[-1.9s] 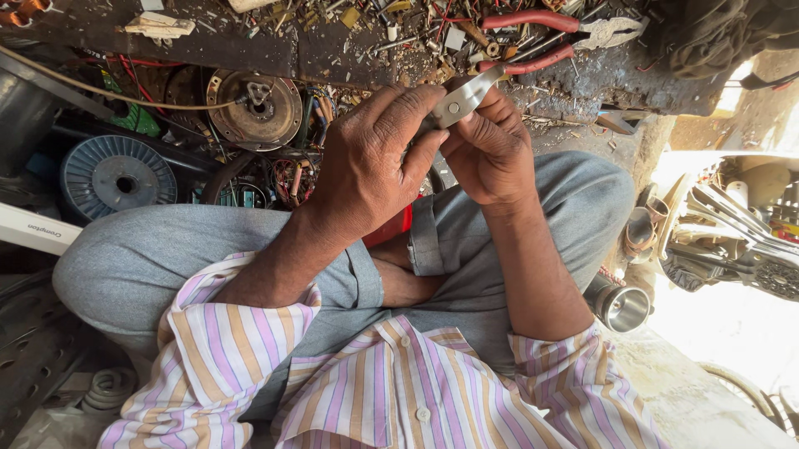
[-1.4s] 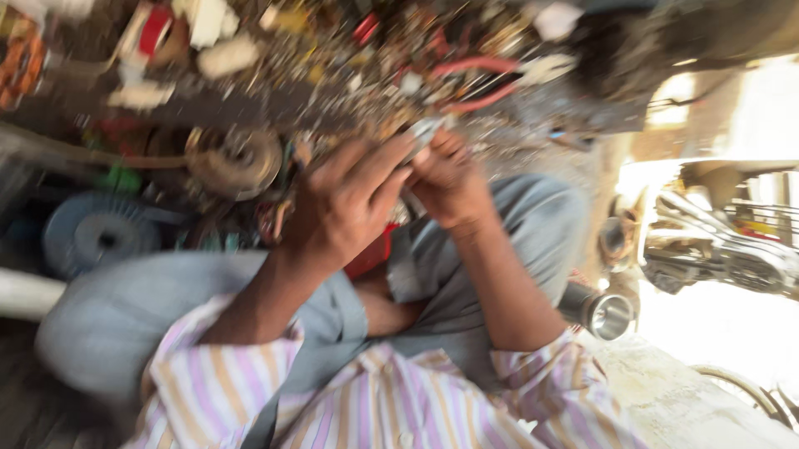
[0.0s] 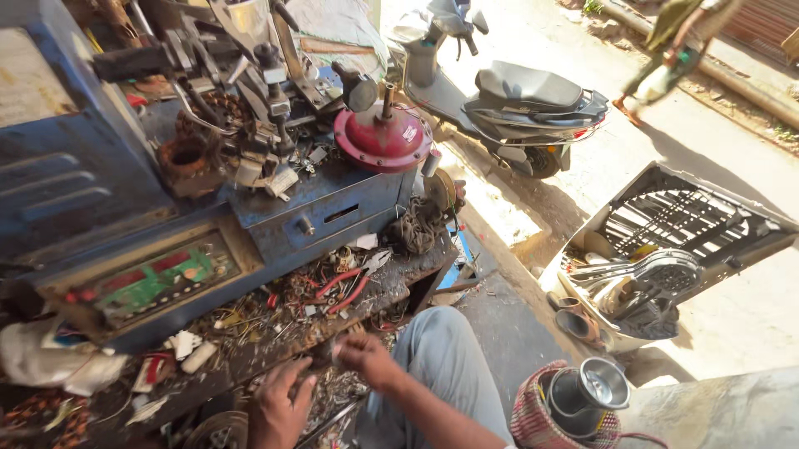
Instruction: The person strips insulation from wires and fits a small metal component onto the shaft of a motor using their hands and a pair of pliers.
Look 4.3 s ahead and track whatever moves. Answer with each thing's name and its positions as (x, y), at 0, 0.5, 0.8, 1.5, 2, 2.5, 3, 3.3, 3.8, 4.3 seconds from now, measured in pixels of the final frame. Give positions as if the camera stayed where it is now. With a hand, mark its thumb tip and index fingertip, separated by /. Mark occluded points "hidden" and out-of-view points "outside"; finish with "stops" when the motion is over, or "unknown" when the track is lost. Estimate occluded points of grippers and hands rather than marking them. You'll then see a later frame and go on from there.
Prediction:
curved steel mixer blade: (332, 352) (343, 389) (325, 388) (316, 386) (348, 343) (348, 336) (356, 329) stops
left hand: (311, 377)/(305, 356) (297, 402)/(290, 397) (300, 399)/(293, 389) (290, 400)/(287, 386) (274, 382)/(270, 376) (273, 341)/(270, 332) (335, 301)/(333, 302) (341, 305)/(335, 310) (329, 305)/(329, 313) (327, 299)/(326, 300)
right hand: (341, 346)/(335, 348) (347, 372)/(338, 379) (334, 380)/(325, 388) (321, 380)/(316, 386) (353, 336)/(346, 336) (354, 332)/(349, 337) (361, 322)/(355, 325) stops

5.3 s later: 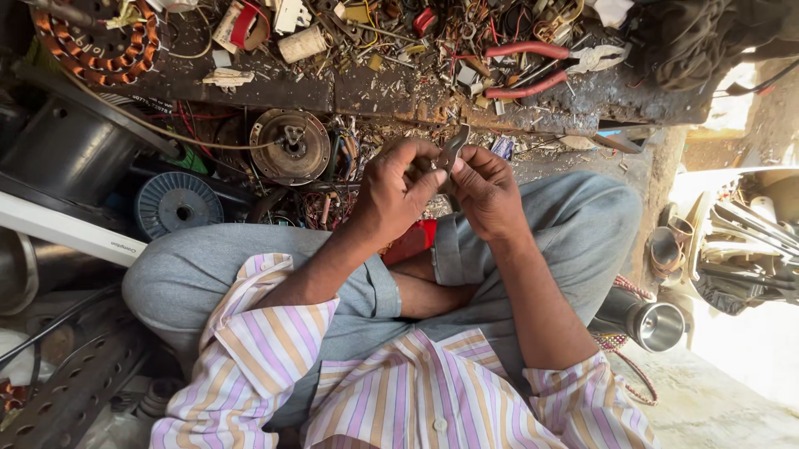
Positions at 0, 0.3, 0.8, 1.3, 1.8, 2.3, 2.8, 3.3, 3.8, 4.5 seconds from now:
curved steel mixer blade: (451, 152) (448, 152) (433, 182) (431, 174) (438, 162) (458, 160) (477, 157) (468, 175) hidden hidden
thin steel shaft pin: hidden hidden hidden hidden hidden hidden (436, 169) (442, 177) (430, 177) (469, 145)
left hand: (441, 174)/(437, 160) (437, 172)/(436, 156) (433, 170)/(434, 162) (434, 158)/(423, 154) (439, 168)/(439, 156) (451, 189)/(443, 172) (440, 173)/(430, 169) (431, 163)/(425, 164) (427, 162)/(424, 162) (425, 169)/(437, 145)
right hand: (458, 163)/(452, 161) (454, 164)/(445, 160) (441, 174)/(428, 165) (444, 173)/(430, 159) (461, 160)/(441, 154) (448, 165)/(438, 154) (476, 145)/(473, 134) (475, 159)/(455, 165) (438, 183)/(439, 176) (466, 164)/(473, 130)

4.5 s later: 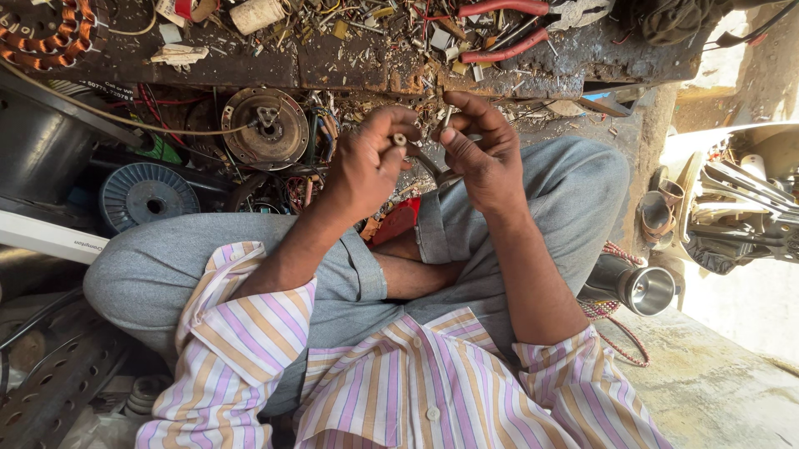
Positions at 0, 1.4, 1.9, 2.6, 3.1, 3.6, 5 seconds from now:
curved steel mixer blade: hidden hidden hidden hidden hidden (435, 174) (399, 135)
thin steel shaft pin: (447, 117) (426, 132) (427, 127) (426, 131) hidden hidden hidden
small round metal bushing: (399, 140) (415, 133) (379, 118) (416, 129) (410, 137) (407, 133) hidden
left hand: (403, 145)/(414, 119) (409, 135)/(408, 128) (387, 117)/(388, 117) (413, 137)/(415, 120) (413, 141)/(409, 129) (403, 136)/(403, 123) (410, 112)/(412, 103)
right hand: (445, 137)/(451, 100) (434, 137)/(430, 120) (431, 146)/(441, 128) (436, 139)/(430, 126) (453, 126)/(418, 124) (458, 124)/(439, 128) (409, 151)/(401, 138)

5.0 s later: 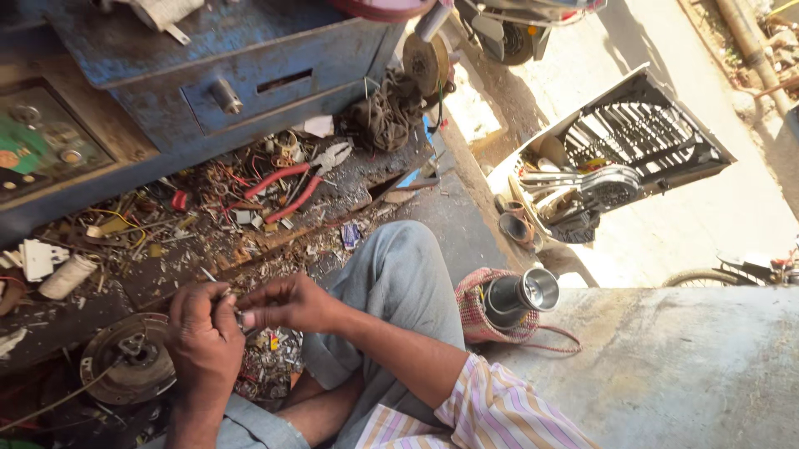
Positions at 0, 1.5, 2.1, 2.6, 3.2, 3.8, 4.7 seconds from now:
curved steel mixer blade: (237, 312) (252, 289) (249, 289) (265, 300) (263, 303) (263, 293) (257, 297)
left hand: (227, 296)/(223, 290) (259, 308)/(258, 301) (246, 308)/(236, 303) (251, 308)/(246, 301) (258, 315)/(248, 301) (253, 308)/(244, 307) (260, 310)/(250, 303)
right hand: (250, 320)/(243, 312) (264, 294)/(252, 280) (273, 294)/(259, 287) (272, 296)/(266, 291) (273, 297)/(264, 295) (278, 296)/(272, 293) (268, 312)/(258, 298)

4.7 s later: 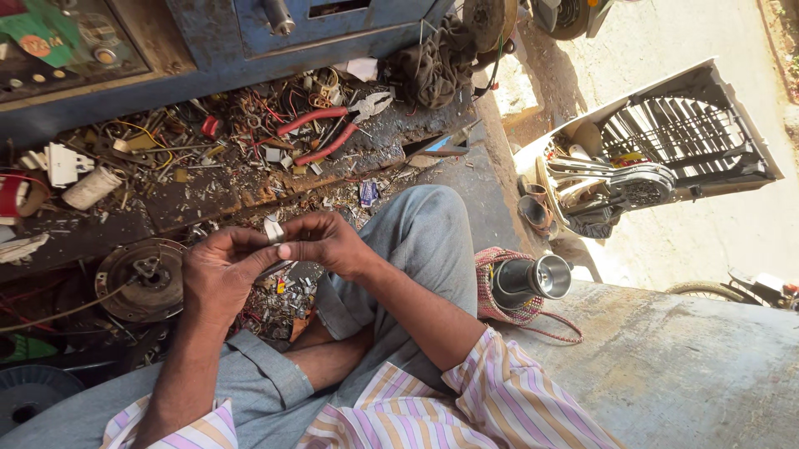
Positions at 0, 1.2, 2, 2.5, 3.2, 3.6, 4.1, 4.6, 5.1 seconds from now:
curved steel mixer blade: (275, 234) (290, 238) (261, 241) (248, 236) (264, 246) (254, 238) (256, 245) (239, 245) (257, 236)
left hand: (277, 248)/(268, 240) (279, 244)/(274, 235) (255, 249)/(252, 243) (252, 245)/(249, 242) (257, 248)/(248, 244) (255, 246)/(249, 241) (252, 246)/(246, 240) (224, 259)/(225, 243) (253, 247)/(252, 232)
right hand: (284, 251)/(276, 236) (301, 230)/(293, 220) (310, 217)/(284, 202) (328, 209)/(284, 236) (319, 211)/(270, 213) (306, 221)/(262, 228) (320, 200)/(278, 241) (288, 227)/(280, 222) (286, 222)/(278, 213)

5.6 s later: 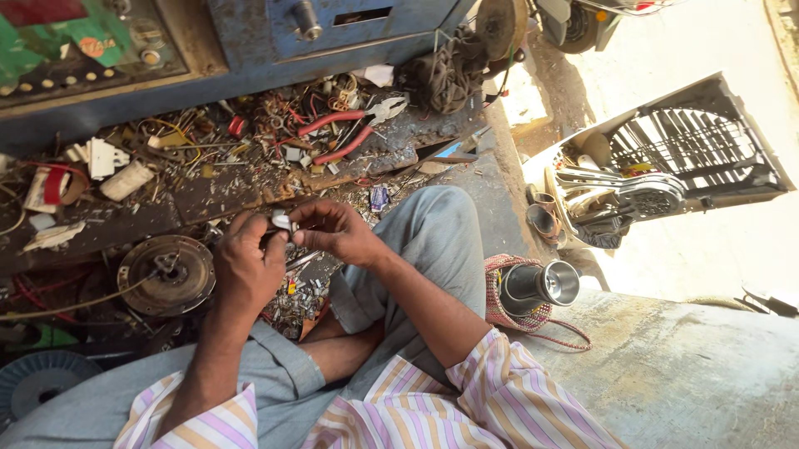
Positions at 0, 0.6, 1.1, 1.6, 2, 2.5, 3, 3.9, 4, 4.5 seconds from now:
curved steel mixer blade: (281, 222) (290, 225) (291, 233) (296, 230) (304, 220) (301, 224) (304, 233) stops
left hand: (279, 233)/(273, 228) (282, 235)/(283, 225) (282, 235)/(285, 223) (284, 232)/(288, 226) (283, 230)/(289, 218) (286, 232)/(299, 236) (284, 232)/(297, 247) stops
right hand: (298, 239)/(287, 219) (304, 236)/(297, 228) (310, 241)/(292, 240) (310, 236)/(291, 234) (313, 227)/(296, 237) (317, 223)/(300, 237) (320, 235)/(295, 243) (321, 237)/(302, 251) stops

